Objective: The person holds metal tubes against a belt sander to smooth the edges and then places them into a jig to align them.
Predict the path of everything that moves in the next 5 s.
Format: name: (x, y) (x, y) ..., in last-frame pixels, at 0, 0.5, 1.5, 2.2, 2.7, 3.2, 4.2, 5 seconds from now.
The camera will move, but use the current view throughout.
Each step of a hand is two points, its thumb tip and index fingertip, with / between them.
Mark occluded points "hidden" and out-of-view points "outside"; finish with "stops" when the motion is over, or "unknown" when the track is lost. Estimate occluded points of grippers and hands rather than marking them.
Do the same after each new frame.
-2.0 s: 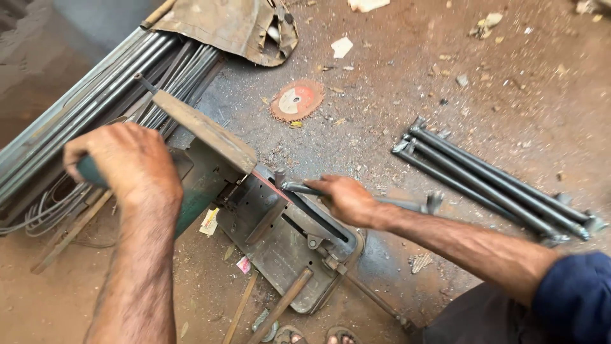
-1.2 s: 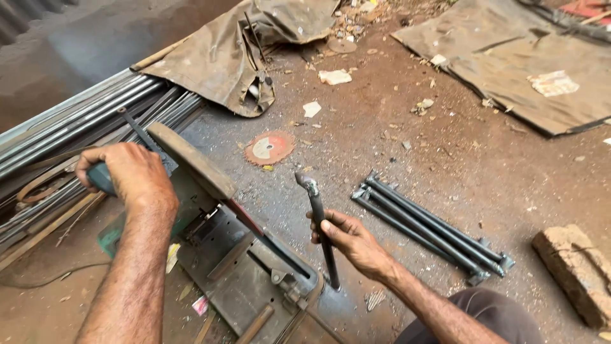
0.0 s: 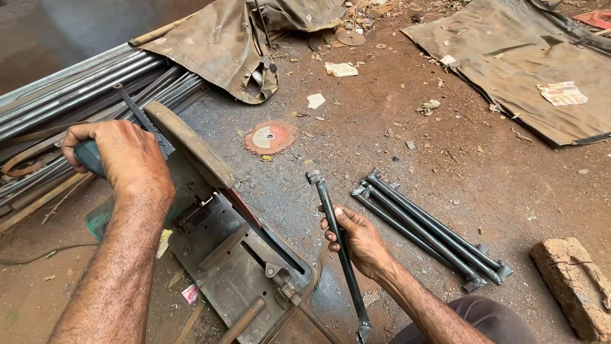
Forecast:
dark metal tube with welded end pieces: (341, 251) (342, 221) (343, 209) (327, 265) (334, 239) (352, 223) (334, 245) (330, 251)
chop saw's pivoting head with green handle and red disc: (179, 174) (182, 171) (187, 179) (185, 161) (200, 154) stops
left hand: (134, 176)/(97, 165) (133, 173)/(104, 156) (140, 169)/(114, 161) (144, 160)/(102, 139) (150, 154)/(127, 139) (146, 153)/(121, 142) (151, 153)/(125, 147) (152, 146)/(126, 108)
right hand: (339, 211)/(324, 212) (329, 220)/(325, 212) (340, 222)/(338, 208) (309, 236)/(297, 249) (305, 221)/(300, 228) (316, 220)/(314, 210) (309, 233)/(302, 220) (308, 245)/(304, 222)

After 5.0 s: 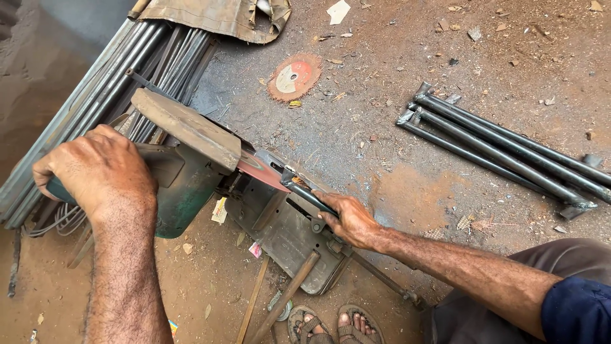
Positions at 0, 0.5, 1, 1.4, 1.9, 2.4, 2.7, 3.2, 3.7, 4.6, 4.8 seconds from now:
dark metal tube with welded end pieces: (347, 220) (346, 222) (347, 222) (345, 228) (346, 230) (353, 229) (353, 230) stops
left hand: (120, 171)/(75, 145) (122, 174)/(79, 153) (132, 175)/(86, 154) (120, 172)/(74, 156) (124, 167)/(80, 152) (117, 170)/(79, 159) (115, 173)/(75, 162) (118, 184)/(82, 155) (124, 182)/(80, 161) (121, 180)/(83, 159) (122, 176)/(78, 165)
right hand: (320, 218)/(312, 193) (325, 221)/(312, 191) (322, 220)/(311, 192) (317, 220)/(308, 198) (317, 207)/(309, 208) (319, 216)/(316, 211) (318, 220)/(315, 212) (322, 222)/(318, 204) (317, 217)/(310, 195) (313, 209)/(306, 209) (315, 215)/(312, 210)

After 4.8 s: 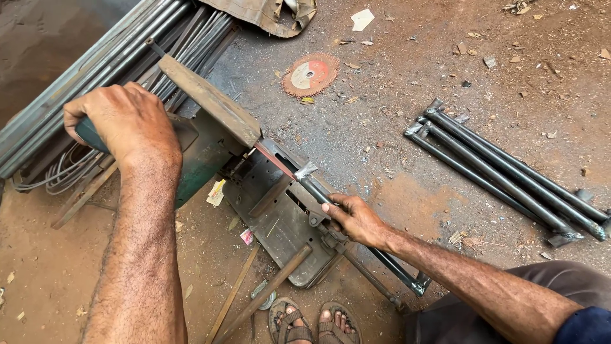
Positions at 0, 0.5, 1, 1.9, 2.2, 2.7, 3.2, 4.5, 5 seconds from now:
left hand: (147, 137)/(108, 117) (146, 149)/(106, 114) (136, 139)/(102, 105) (142, 129)/(107, 104) (145, 130)/(107, 102) (148, 128)/(117, 110) (141, 130)/(104, 108) (157, 142)/(111, 108) (147, 136)/(102, 105)
right hand: (327, 209)/(323, 205) (324, 214)/(323, 193) (330, 198)/(325, 201) (326, 203)/(325, 206) (325, 208)/(323, 203) (325, 204)/(320, 215) (323, 213)/(320, 213) (333, 198)/(323, 213) (327, 209)/(326, 209)

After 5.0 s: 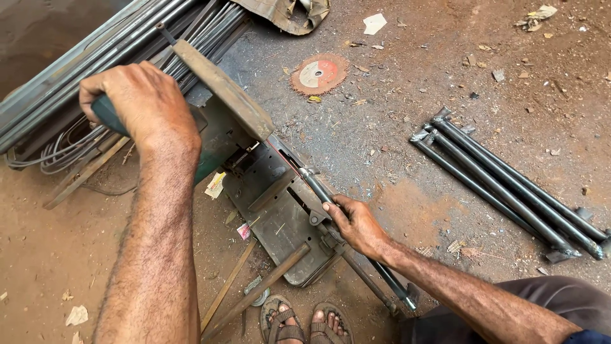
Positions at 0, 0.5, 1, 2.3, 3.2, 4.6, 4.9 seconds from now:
dark metal tube with welded end pieces: (355, 236) (353, 240) (348, 243) (354, 217) (355, 219) (357, 221) (385, 202)
left hand: (151, 123)/(107, 86) (151, 127)/(107, 91) (154, 132)/(105, 103) (156, 139)/(108, 96) (155, 116)/(114, 88) (159, 122)/(126, 93) (162, 126)/(127, 95)
right hand: (329, 209)/(326, 209) (322, 216)/(323, 207) (322, 214)/(322, 199) (334, 178)/(322, 193) (335, 178)/(319, 194) (339, 179)/(324, 195) (354, 175)/(345, 190)

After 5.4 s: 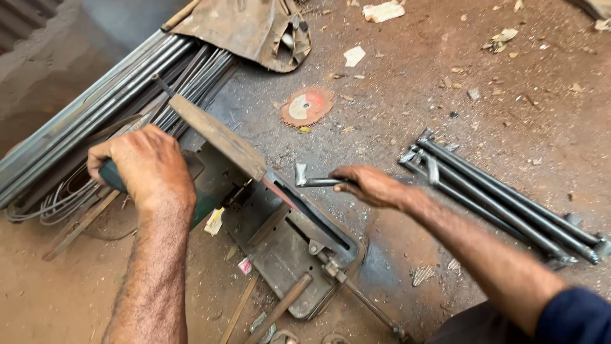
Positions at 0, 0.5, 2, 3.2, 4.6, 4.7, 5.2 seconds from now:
dark metal tube with welded end pieces: (366, 182) (344, 132) (349, 169) (365, 163) outside outside outside
chop saw's pivoting head with green handle and red disc: (202, 164) (204, 167) (201, 165) (206, 161) (203, 236) stops
left hand: (152, 178)/(122, 154) (170, 171)/(130, 145) (162, 167)/(135, 144) (165, 165)/(133, 131) outside outside outside
right hand: (336, 192)/(330, 182) (318, 173)/(323, 170) (325, 185)/(323, 186) (327, 184)/(324, 174) outside outside outside

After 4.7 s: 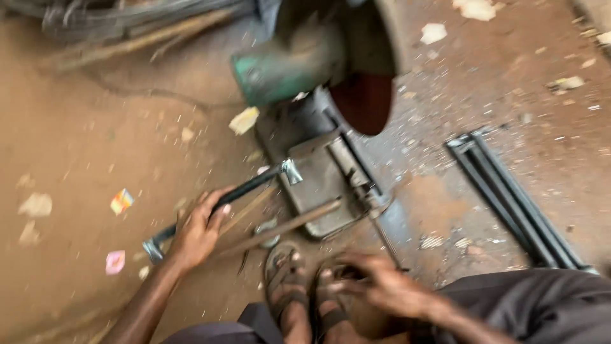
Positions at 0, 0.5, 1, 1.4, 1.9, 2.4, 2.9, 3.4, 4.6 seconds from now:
dark metal tube with welded end pieces: (220, 203) (231, 214) (237, 214) (250, 209) (254, 206) (240, 211) (290, 206) (477, 166) (455, 153)
chop saw's pivoting head with green handle and red disc: (329, 50) (329, 50) (329, 50) (329, 50) (329, 50) (329, 50) (329, 50) (370, 29) (358, 33)
left hand: (229, 204)/(232, 187) (247, 216)/(246, 205) (252, 215)/(251, 203) (260, 211)/(258, 200) (263, 208)/(262, 197) (256, 211)/(254, 199) (290, 210)/(286, 207) (388, 54)/(405, 28) outside
right hand: (332, 290)/(326, 269) (365, 241)/(363, 232) (365, 239)/(363, 234) (380, 235)/(380, 228) (388, 233)/(388, 231) (369, 242)/(363, 232) (343, 232)/(334, 213) (464, 130)/(451, 130) (438, 121)/(427, 120)

